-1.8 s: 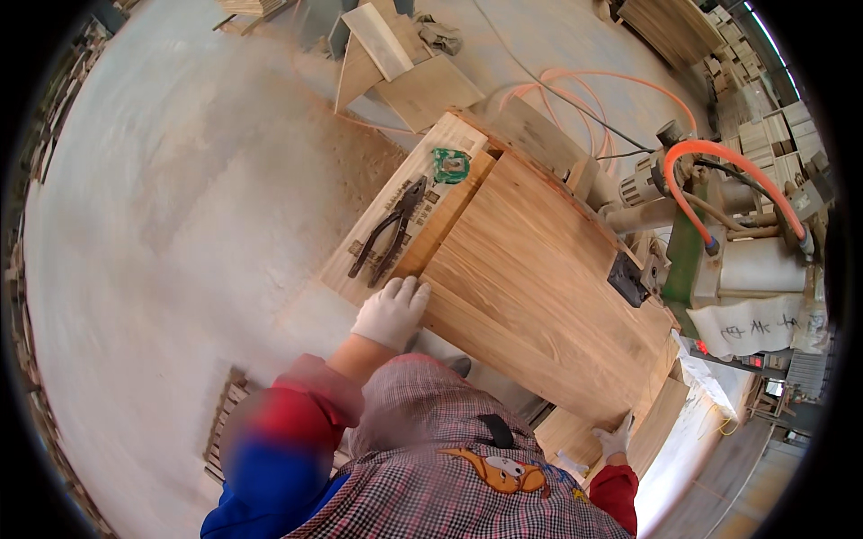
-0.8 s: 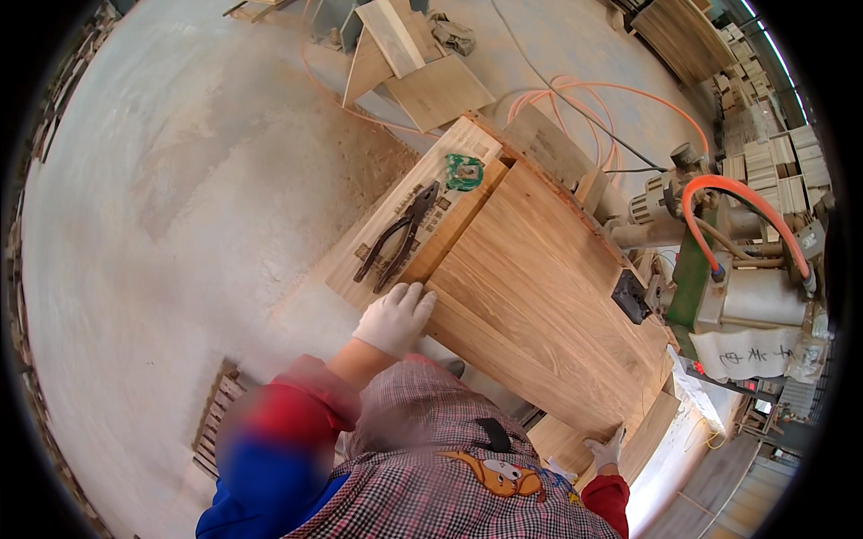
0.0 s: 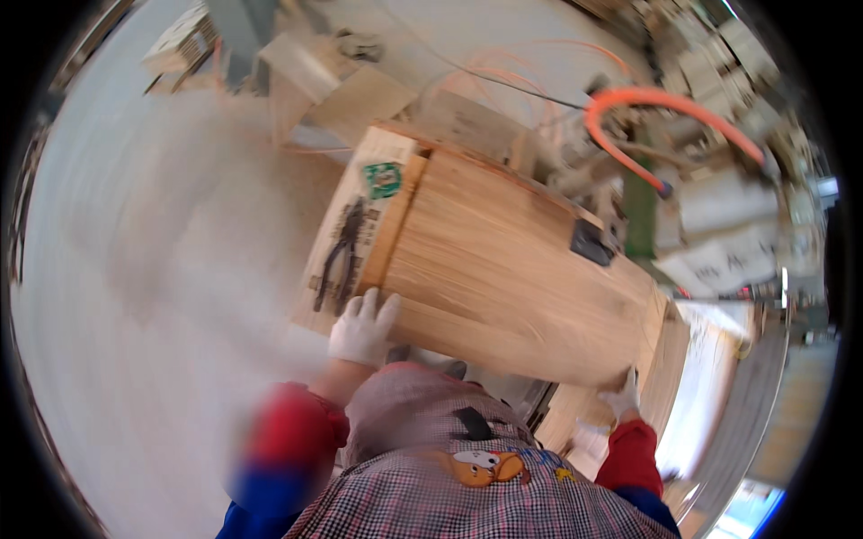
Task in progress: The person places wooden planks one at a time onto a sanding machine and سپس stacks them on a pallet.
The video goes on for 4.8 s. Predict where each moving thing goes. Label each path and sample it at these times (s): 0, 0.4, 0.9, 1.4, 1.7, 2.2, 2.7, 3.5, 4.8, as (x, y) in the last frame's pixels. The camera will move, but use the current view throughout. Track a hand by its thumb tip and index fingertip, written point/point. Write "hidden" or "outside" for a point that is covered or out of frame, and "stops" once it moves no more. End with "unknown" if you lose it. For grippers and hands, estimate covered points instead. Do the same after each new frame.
wooden plank with straight grain: (512, 269) (526, 287) (572, 325) (577, 330) (577, 325) (579, 317) (579, 312) (585, 318) (589, 379)
left hand: (388, 341)/(394, 296) (375, 329)/(388, 278) (372, 322)/(384, 257) (365, 319)/(381, 256) (368, 320)/(381, 257) (361, 321)/(374, 257) (375, 335)/(393, 266) (363, 323)/(385, 260) (403, 335)/(406, 324)

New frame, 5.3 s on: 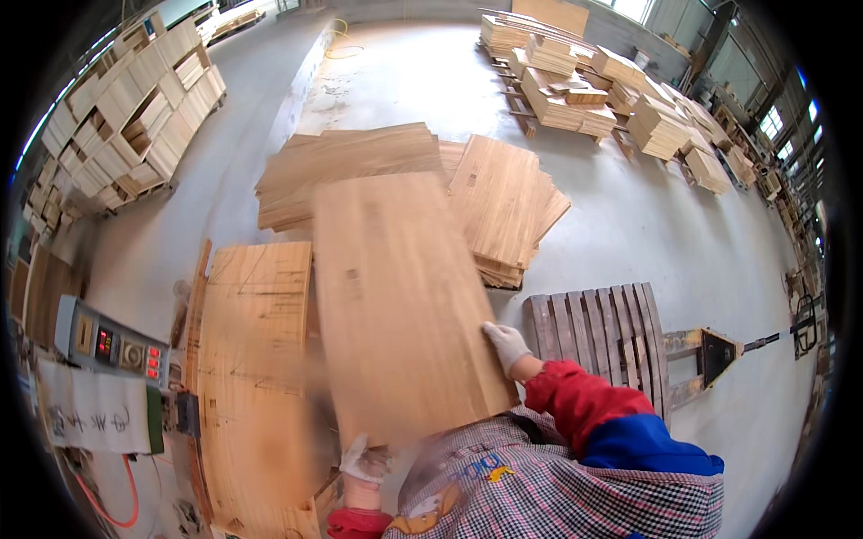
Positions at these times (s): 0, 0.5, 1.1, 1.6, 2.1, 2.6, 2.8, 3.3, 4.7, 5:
wooden plank with straight grain: (402, 303) (522, 256) (506, 212) (488, 160) stops
wooden plank with wavy grain: (344, 164) (344, 164) (344, 164) (351, 193) (360, 194) (390, 190) (376, 184) (477, 109) (367, 237) (348, 280)
left hand: (364, 439)/(367, 420) (461, 310)/(458, 303) (452, 278)/(452, 284) (283, 238)/(276, 233) (279, 253)/(273, 252) (295, 251)/(292, 254) (277, 242)/(275, 245) (450, 224)/(446, 223) (335, 321)/(331, 325) (330, 394)/(321, 398)
right hand: (485, 325)/(480, 333) (566, 302)/(558, 317) (545, 266)/(551, 263) (472, 210)/(474, 212) (476, 198)/(476, 200) (498, 189)/(498, 191) (492, 181)/(493, 181) (536, 54)/(535, 54) (449, 177)/(445, 186) (426, 207)/(422, 213)

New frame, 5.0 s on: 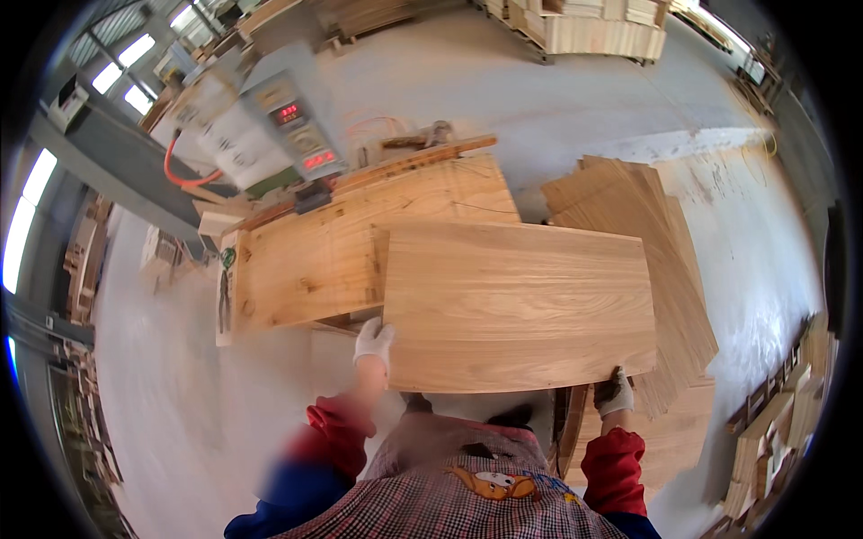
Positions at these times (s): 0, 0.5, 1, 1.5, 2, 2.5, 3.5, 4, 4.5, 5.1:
wooden plank with wavy grain: (520, 307) (398, 275) (392, 272) (381, 262) (374, 263) (378, 259) (379, 258) (386, 257) stops
left hand: (389, 328)/(384, 319) (307, 354)/(289, 325) (297, 358)/(276, 324) (287, 344)/(264, 317) (281, 344)/(263, 321) (277, 343)/(260, 318) (278, 340)/(262, 318) (277, 342)/(261, 317) (273, 342)/(259, 317) (277, 340)/(266, 312)
right hand: (621, 365)/(615, 362) (503, 317)/(498, 318) (510, 322)/(534, 266) (503, 300)/(528, 243) (505, 302)/(525, 244) (504, 301)/(526, 245) (511, 297)/(530, 244) (521, 298)/(543, 247) (510, 298)/(536, 248) (522, 303)/(540, 251)

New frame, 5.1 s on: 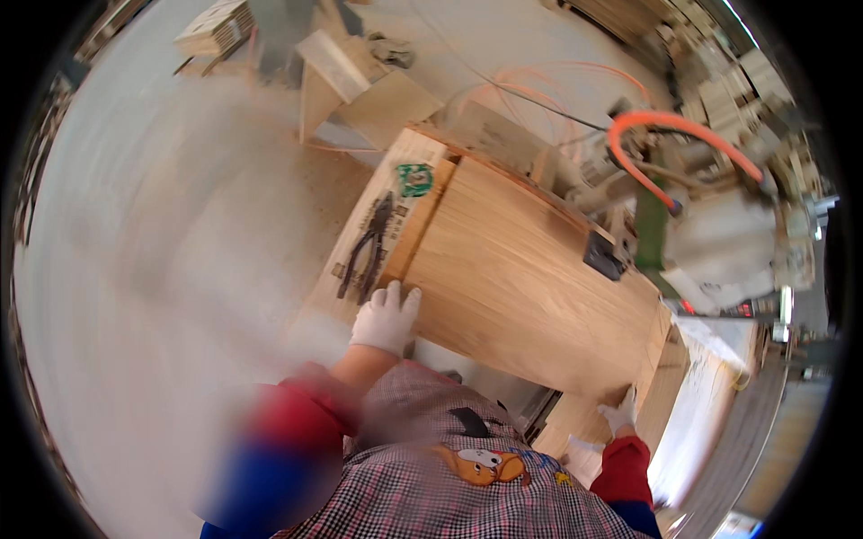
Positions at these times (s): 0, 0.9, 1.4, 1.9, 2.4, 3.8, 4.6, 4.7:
wooden plank with wavy grain: (526, 279) (554, 309) (559, 310) (543, 297) (531, 277) (556, 311) (559, 302) (552, 297)
left hand: (408, 331)/(416, 288) (383, 314)/(403, 257) (380, 311)/(403, 255) (388, 313)/(403, 266) (420, 312)/(428, 282) (377, 311)/(397, 264) (372, 310)/(389, 264) unknown

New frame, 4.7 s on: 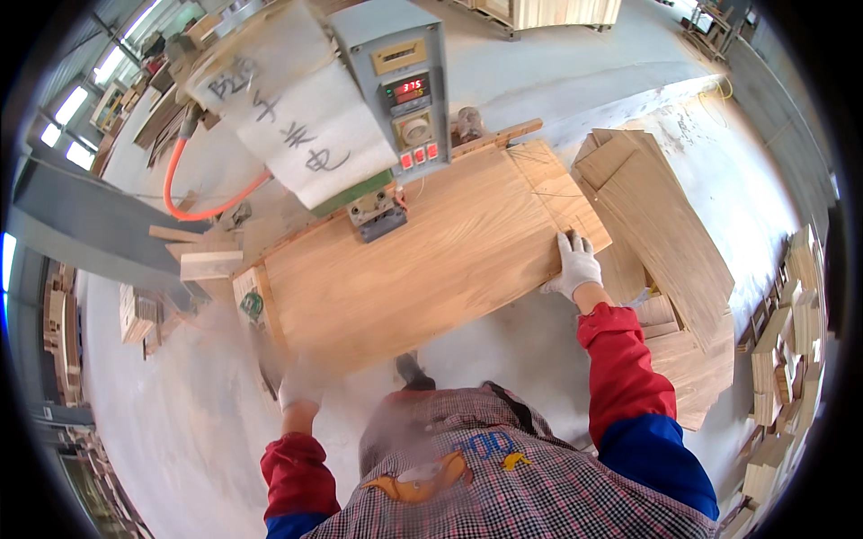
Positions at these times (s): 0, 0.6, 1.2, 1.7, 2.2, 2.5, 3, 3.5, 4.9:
wooden plank with wavy grain: (411, 263) (405, 263) (406, 264) (412, 271) (431, 277) (481, 304) (598, 383) (653, 425) (716, 350)
wooden plank with darker grain: (674, 236) (674, 236) (674, 236) (674, 236) (674, 236) (674, 236) (674, 236) (674, 236) (667, 256)
right hand: (549, 292)/(564, 233) (549, 292)/(566, 234) (550, 292)/(566, 234) (546, 289)/(564, 232) (482, 354)/(484, 342) (493, 381)/(491, 374) (595, 458)/(584, 453) (613, 480)/(600, 475) (694, 354)/(687, 362)

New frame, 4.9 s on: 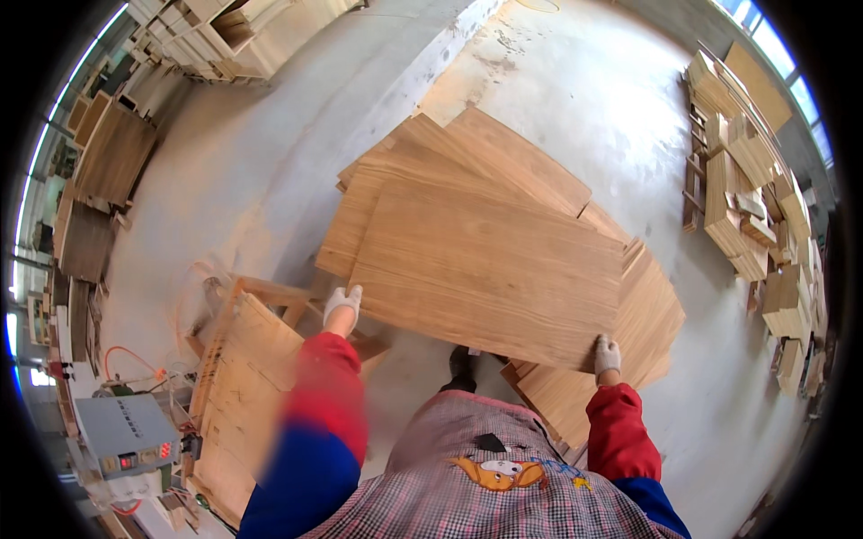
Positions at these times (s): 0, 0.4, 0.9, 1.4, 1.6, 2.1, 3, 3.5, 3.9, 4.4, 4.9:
wooden plank with darker grain: (488, 276) (488, 320) (382, 441) (265, 462) (255, 461) (249, 451) (252, 442) (255, 434) (256, 427) (257, 425) (259, 421)
left hand: (360, 287)/(347, 289) (344, 348)/(338, 358) (331, 508)/(335, 507) (293, 521)/(278, 521) (292, 523)/(268, 522) (286, 519)/(263, 518) (284, 523)/(257, 517) stops
right hand: (602, 333)/(601, 339) (631, 342)/(620, 357) (546, 350)/(545, 356) (373, 387)/(375, 351) (387, 416)/(364, 366) (369, 396)/(342, 349) (381, 381)/(340, 333) (379, 378)/(344, 327) (380, 375)/(348, 320) (382, 375)/(349, 319) (391, 364)/(355, 311)

